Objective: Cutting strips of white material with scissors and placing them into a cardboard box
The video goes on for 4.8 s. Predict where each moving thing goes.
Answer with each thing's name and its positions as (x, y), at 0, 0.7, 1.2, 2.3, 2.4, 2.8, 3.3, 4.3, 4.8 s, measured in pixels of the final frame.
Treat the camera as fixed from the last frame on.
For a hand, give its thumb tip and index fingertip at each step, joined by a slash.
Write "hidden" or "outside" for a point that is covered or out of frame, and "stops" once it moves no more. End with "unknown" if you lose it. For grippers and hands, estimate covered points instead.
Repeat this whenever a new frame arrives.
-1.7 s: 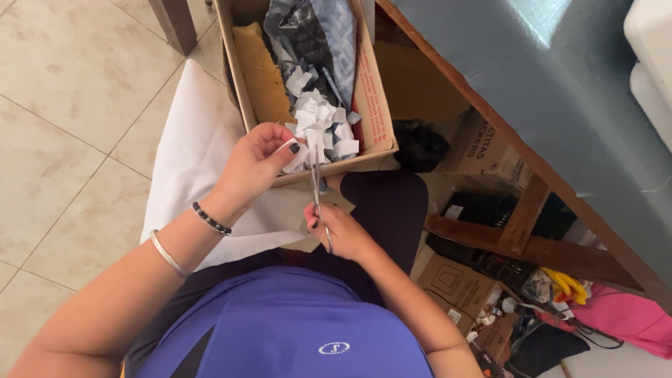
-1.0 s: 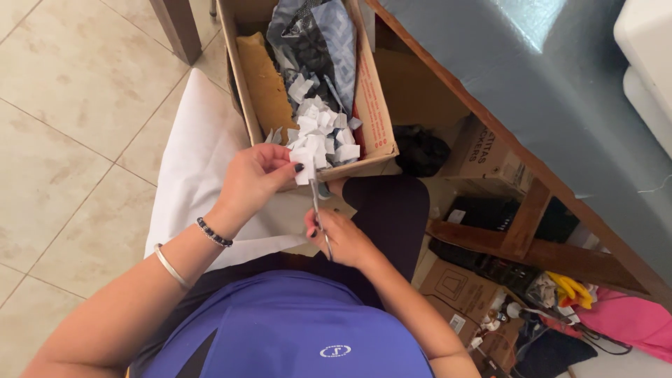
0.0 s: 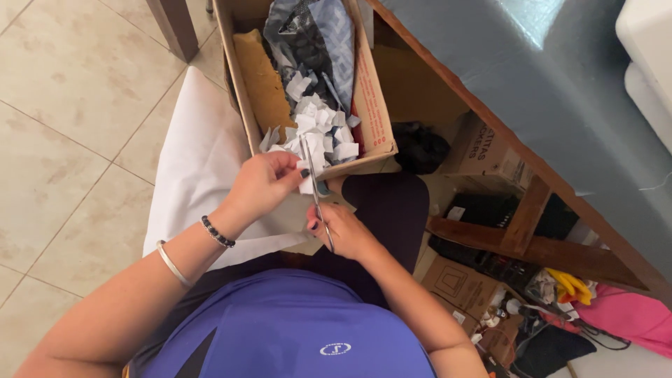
metal scissors: (316, 195) (333, 175) (365, 188) (341, 183) (344, 181) (368, 192) (385, 189) (383, 187) (403, 158)
small white fabric strip: (306, 177) (313, 145) (325, 130) (327, 161) (325, 157) hidden hidden hidden hidden
ragged white fabric piece: hidden hidden hidden hidden hidden hidden hidden (305, 119) (352, 146)
left hand: (300, 173)/(301, 171) (308, 149)/(308, 145) (319, 131)/(321, 126) (326, 155)/(329, 152) (324, 152)/(328, 149) (288, 164)/(316, 147) (345, 122)/(344, 122) (289, 111)/(298, 94) (317, 135)/(314, 132)
right hand: (306, 220)/(310, 224) (323, 208)/(327, 210) (370, 206)/(353, 224) (334, 202)/(331, 216) (336, 203)/(335, 214) (360, 214)/(347, 225) (372, 212)/(355, 213) (364, 210)/(354, 213) (353, 179)/(369, 161)

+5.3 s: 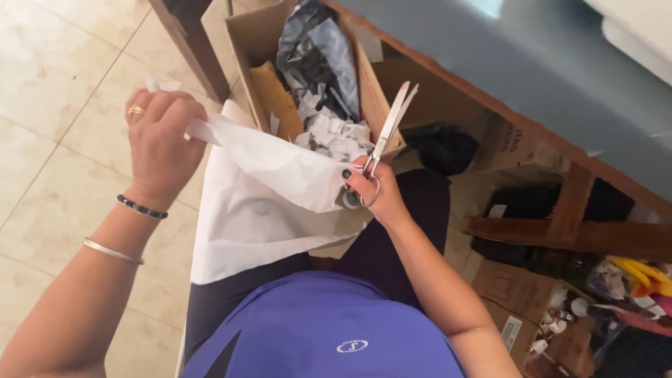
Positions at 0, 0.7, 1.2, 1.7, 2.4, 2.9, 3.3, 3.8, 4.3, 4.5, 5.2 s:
metal scissors: (382, 142) (354, 174) (367, 180) (348, 222) (342, 217) (341, 212) (339, 207) (339, 213) (341, 215) (338, 224) (335, 217)
ragged white fabric piece: (278, 163) (272, 161) (289, 182) (286, 148) (289, 138) (298, 154) (313, 167) (303, 134) stops
left hand: (204, 120)/(205, 120) (219, 148)/(214, 137) (282, 197)/(251, 174) (290, 178)/(275, 111) (309, 186)/(304, 113) (316, 209)/(314, 132) (316, 225)/(315, 140) (302, 168)/(296, 116) (307, 173)/(292, 120) (306, 166)/(289, 110) (300, 169)/(285, 105)
right hand: (343, 173)/(347, 176) (325, 199)/(330, 213) (336, 206)/(336, 209) (338, 248)/(341, 242) (331, 247)/(343, 251) (331, 243)/(340, 247) (331, 242)/(340, 246) (332, 253)/(343, 252) (339, 254)/(344, 252) (337, 260)/(346, 260) (335, 252)/(341, 254)

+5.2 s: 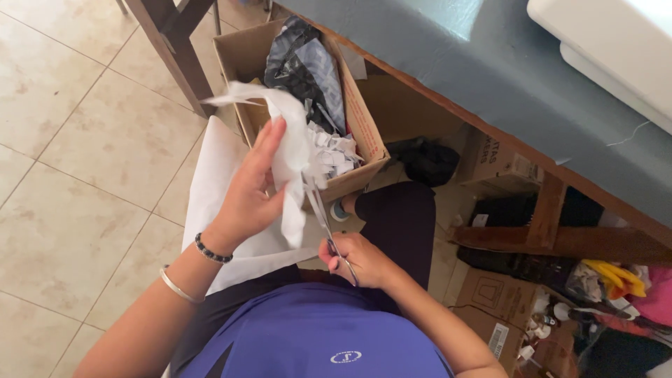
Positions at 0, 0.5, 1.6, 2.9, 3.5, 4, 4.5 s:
metal scissors: (327, 229) (325, 232) (337, 209) (335, 214) (338, 211) (341, 208) (368, 207)
ragged white fabric piece: (292, 152) (286, 157) (323, 171) (322, 178) (314, 189) (318, 192) (325, 190)
left hand: (292, 182)/(279, 121) (285, 186)/(266, 121) (309, 233)/(318, 182) (316, 206)/(319, 141) (311, 221)/(317, 147) (327, 223)/(303, 131) (325, 196)/(342, 187)
right hand: (328, 263)/(333, 266) (326, 264)/(331, 270) (324, 241)/(332, 253) (323, 255)/(332, 245) (325, 246)/(331, 245) (332, 243)/(336, 245) (363, 260)/(352, 262)

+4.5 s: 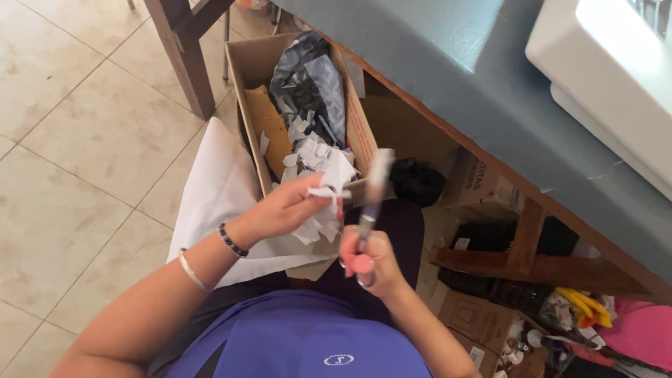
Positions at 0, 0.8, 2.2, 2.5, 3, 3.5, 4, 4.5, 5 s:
metal scissors: (369, 215) (389, 185) (392, 193) (381, 189) (318, 207) (322, 202) (312, 216) (313, 211) (344, 181)
ragged white fabric piece: (328, 196) (311, 211) (317, 217) (301, 205) (287, 185) (280, 184) (280, 194) (274, 199) (295, 208)
left hand: (327, 202)/(343, 195) (305, 194)/(316, 198) (302, 217)/(309, 207) (287, 200)/(291, 196) (288, 176)/(291, 173) (284, 170)/(285, 167) (295, 176)/(292, 165) (291, 181)/(288, 162) (303, 202)/(308, 173)
right hand: (363, 265)/(349, 268) (341, 206)/(342, 203) (341, 213)/(341, 211) (332, 212)/(335, 212) (306, 232)/(310, 234) (314, 229)/(317, 239) (302, 242)/(308, 241) (308, 240)/(313, 248) (309, 208)/(313, 204)

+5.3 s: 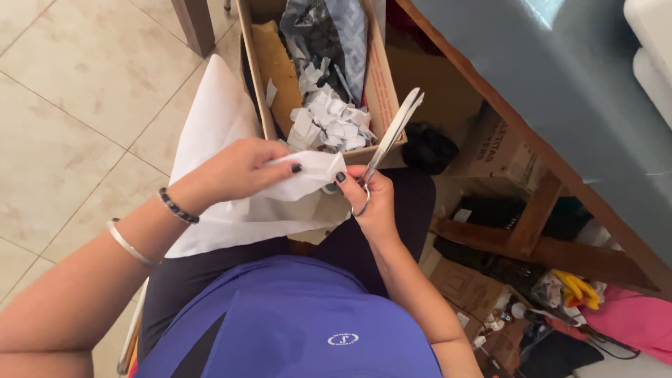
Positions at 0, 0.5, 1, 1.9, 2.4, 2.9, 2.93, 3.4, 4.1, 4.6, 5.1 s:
metal scissors: (380, 152) (349, 154) (355, 153) (342, 160) (347, 156) (365, 151) (365, 151) (363, 154) (390, 116) (389, 136) (317, 161)
ragged white fabric piece: (302, 175) (282, 163) (297, 168) (300, 173) (304, 178) (303, 180) (301, 181) (284, 190) (315, 181) (318, 185) (253, 193)
left hand: (294, 170)/(294, 169) (270, 150)/(274, 151) (286, 170)/(285, 165) (289, 171)/(292, 162) (292, 181)/(296, 173) (294, 177)/(290, 176) (291, 169)/(284, 179) (272, 181)/(278, 164) (311, 189)/(315, 192) (302, 184)/(292, 178) (240, 189)/(240, 175)
right hand: (338, 175)/(340, 174) (319, 172)/(318, 170) (320, 173)/(319, 169) (311, 188)/(318, 177) (316, 185)/(324, 167) (325, 178)/(332, 176) (325, 178)/(333, 176) (319, 184)/(324, 184) (363, 164)/(375, 164) (359, 176)/(368, 174) (302, 187)/(305, 183)

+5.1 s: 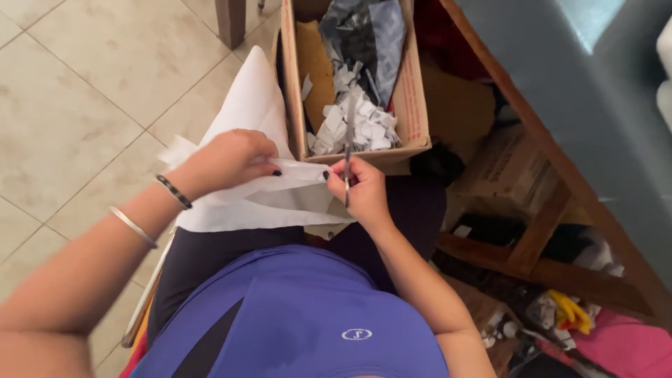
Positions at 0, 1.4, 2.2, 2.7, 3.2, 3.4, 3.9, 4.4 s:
metal scissors: (349, 152) (345, 166) (365, 171) (356, 182) (356, 174) (374, 169) (409, 152) (351, 180)
ragged white fabric piece: (286, 175) (314, 174) (343, 139) (343, 128) (341, 139) (347, 145) (342, 164) (343, 143)
left hand: (275, 169)/(276, 156) (296, 177)/(300, 175) (347, 137)/(348, 134) (341, 125)/(345, 124) (346, 141)/(345, 139) (350, 144)/(351, 143) (336, 160)/(339, 160) (339, 139)/(341, 138)
right hand: (331, 175)/(334, 172) (334, 170)/(341, 170) (352, 192)/(352, 200) (347, 199)/(349, 207) (346, 196)/(344, 204) (358, 185)/(352, 193) (368, 166)/(369, 165) (338, 203)/(339, 203)

